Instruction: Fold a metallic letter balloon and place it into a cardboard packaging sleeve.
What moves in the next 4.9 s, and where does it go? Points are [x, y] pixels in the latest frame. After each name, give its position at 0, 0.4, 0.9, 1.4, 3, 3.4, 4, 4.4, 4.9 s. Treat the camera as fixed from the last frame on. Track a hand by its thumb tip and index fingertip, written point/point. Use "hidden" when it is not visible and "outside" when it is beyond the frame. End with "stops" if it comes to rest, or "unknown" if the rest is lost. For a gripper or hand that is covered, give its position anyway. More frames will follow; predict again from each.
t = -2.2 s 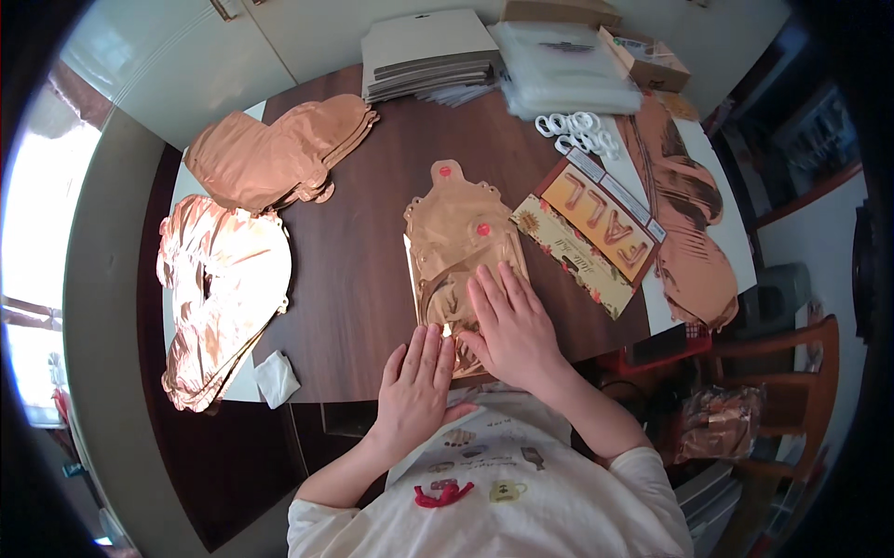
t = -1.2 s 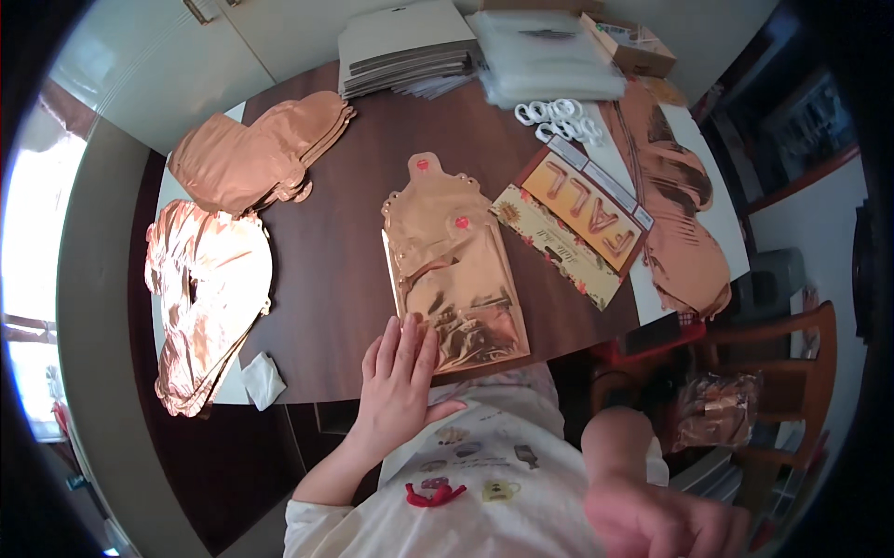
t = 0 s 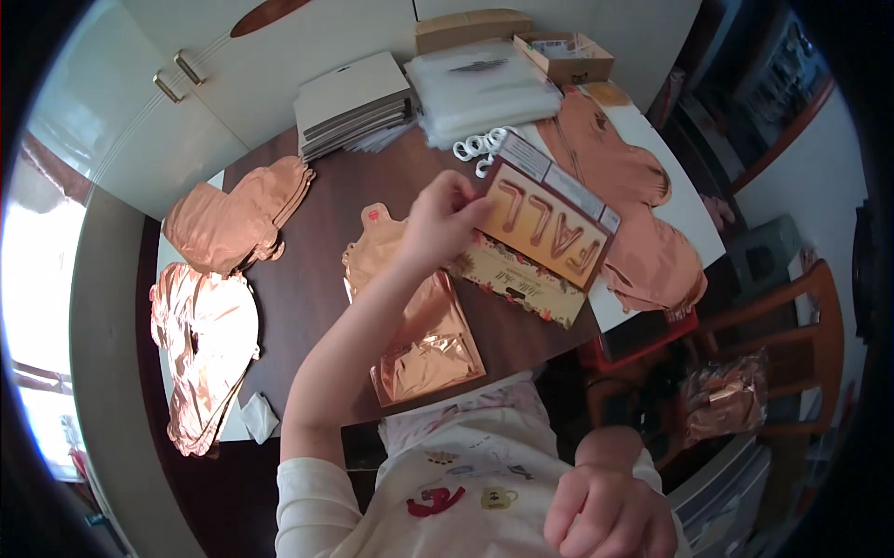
rose-gold foil letter balloon: [413, 314] [413, 314] [413, 314] [406, 272] [408, 263] [408, 263] [427, 336] [431, 343] [431, 361]
printed FALL cardboard packaging card: [536, 234] [424, 353] [426, 365] [430, 357] hidden hidden [437, 354] [437, 360] [435, 363]
left hand: [482, 204]/[463, 202] [344, 361]/[333, 350] [425, 412]/[407, 373] [472, 394]/[455, 338] unknown
right hand: outside outside [432, 307]/[414, 293] [439, 276]/[416, 254] [407, 256]/[410, 215] [418, 257]/[421, 229] [455, 334]/[435, 327] [456, 346]/[455, 338] [456, 353]/[462, 350]

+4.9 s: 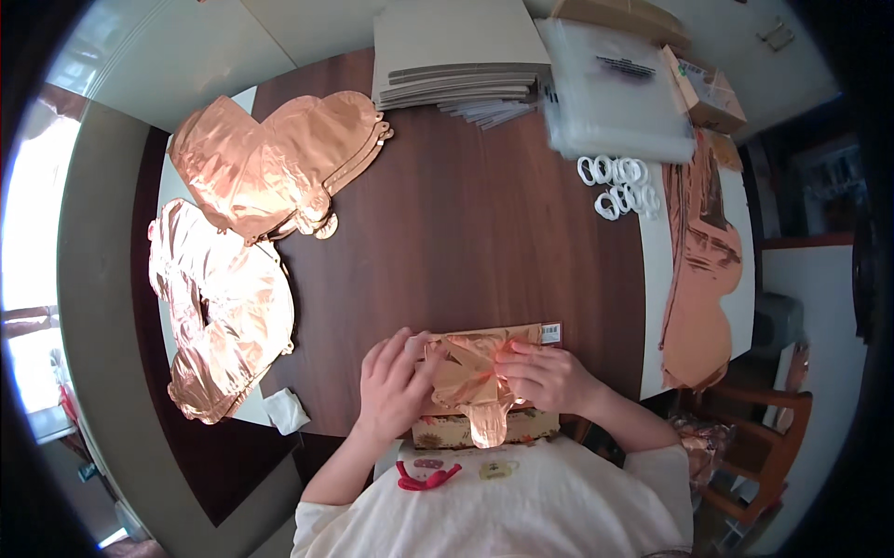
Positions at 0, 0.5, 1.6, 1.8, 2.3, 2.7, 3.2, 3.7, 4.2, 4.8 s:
rose-gold foil letter balloon: [475, 372] [481, 368] [481, 364] [479, 365] [486, 364] stops
left hand: [427, 374]/[436, 346] [439, 383]/[458, 356] [453, 372]/[438, 330] [447, 368]/[428, 327] [483, 375]/[469, 322] [493, 389]/[476, 333] [495, 395]/[481, 342] [478, 364]/[472, 324] [478, 365]/[461, 322] [460, 366]/[427, 325]
right hand: [510, 384]/[517, 382] [512, 383]/[517, 381] [514, 383]/[516, 381] [514, 381]/[516, 382] [515, 384]/[521, 384] [515, 386]/[518, 382] [500, 358]/[491, 327] [500, 357]/[492, 329] [510, 351]/[513, 325] [507, 368]/[524, 321]

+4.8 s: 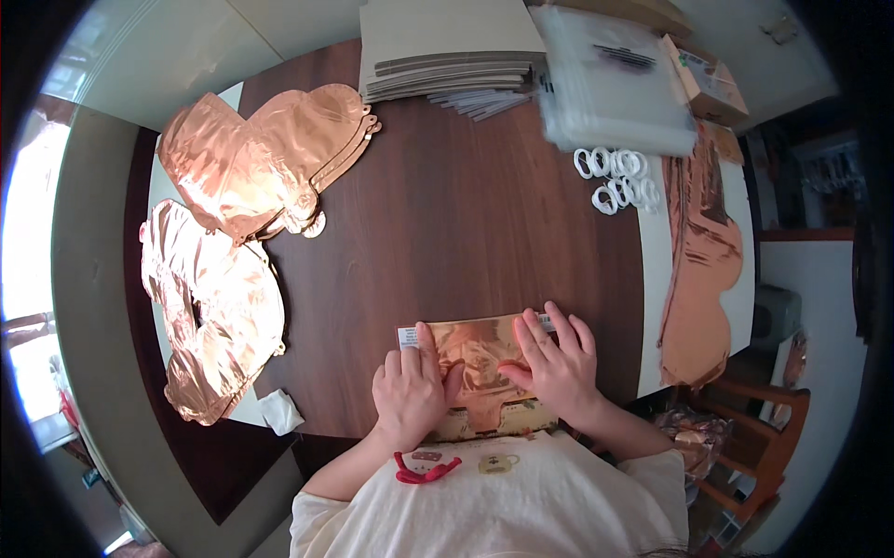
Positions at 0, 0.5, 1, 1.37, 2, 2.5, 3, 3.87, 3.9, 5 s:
rose-gold foil letter balloon: [482, 363] [478, 353] [481, 356] [500, 357] [499, 338] [504, 348] [473, 367] [479, 358] [479, 358] [494, 348]
left hand: [455, 363]/[420, 323] [436, 354]/[411, 315] [502, 352]/[528, 303] [513, 346]/[543, 310] [512, 350]/[544, 312] [510, 356]/[540, 319] [495, 337]/[530, 301] stops
right hand: [503, 365]/[519, 317] [503, 368]/[528, 306] [504, 359]/[529, 298] [531, 377]/[544, 339] [295, 392]/[292, 386] [289, 401]/[288, 388] [481, 405]/[485, 375] [496, 376]/[500, 374] [497, 375]/[499, 375] [475, 377]/[480, 377]

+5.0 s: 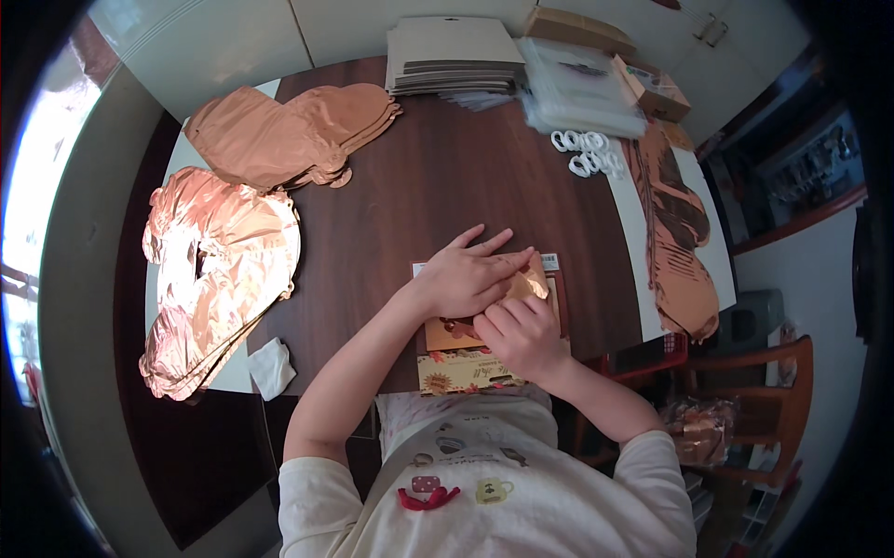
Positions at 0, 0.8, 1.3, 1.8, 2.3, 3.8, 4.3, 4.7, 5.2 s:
rose-gold foil letter balloon: [500, 296] [498, 304] [486, 288] [483, 287] [484, 287] [480, 293] [483, 299] [492, 305] [500, 309]
left hand: [504, 285]/[527, 252] [504, 298]/[530, 267] [489, 361]/[510, 316] [499, 396]/[477, 320] [487, 361]/[470, 317] [506, 395]/[487, 327] [485, 397]/[489, 329] [473, 392]/[492, 331] [451, 390]/[491, 344]
right hand: [484, 326]/[490, 324] [486, 392]/[490, 335] [485, 392]/[500, 343] [489, 385]/[493, 330] [485, 386]/[492, 333] [519, 340]/[512, 306] [530, 301]/[527, 264] [541, 316]/[544, 285] [539, 304]/[482, 268]

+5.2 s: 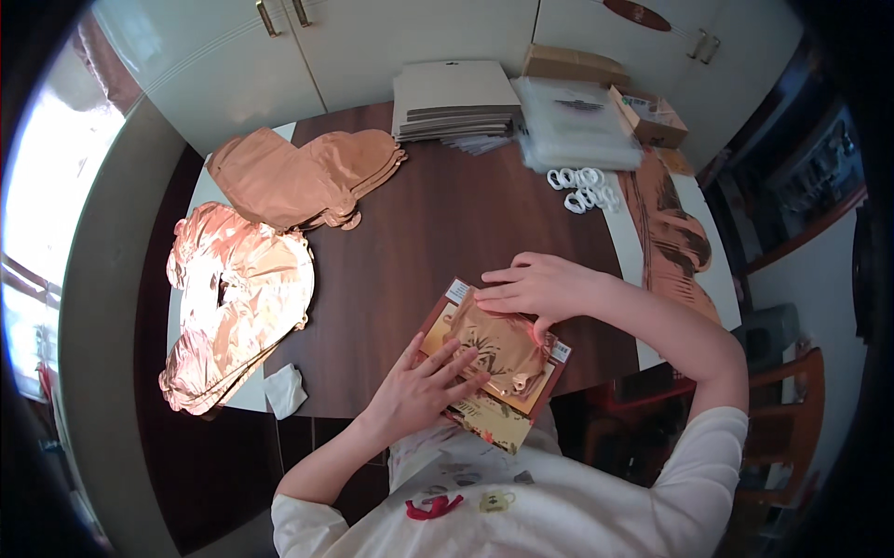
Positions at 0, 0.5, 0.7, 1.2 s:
rose-gold foil letter balloon: [499, 343] [496, 348] [495, 346] [495, 364]
printed FALL cardboard packaging card: [486, 367] [483, 369] [480, 371] [363, 311]
left hand: [452, 419]/[489, 376] [458, 417]/[490, 384] [454, 419]/[487, 395] [315, 330]/[333, 299]
right hand: [536, 337]/[481, 305] [553, 351]/[469, 295] [553, 352]/[473, 293] [557, 362]/[484, 300]

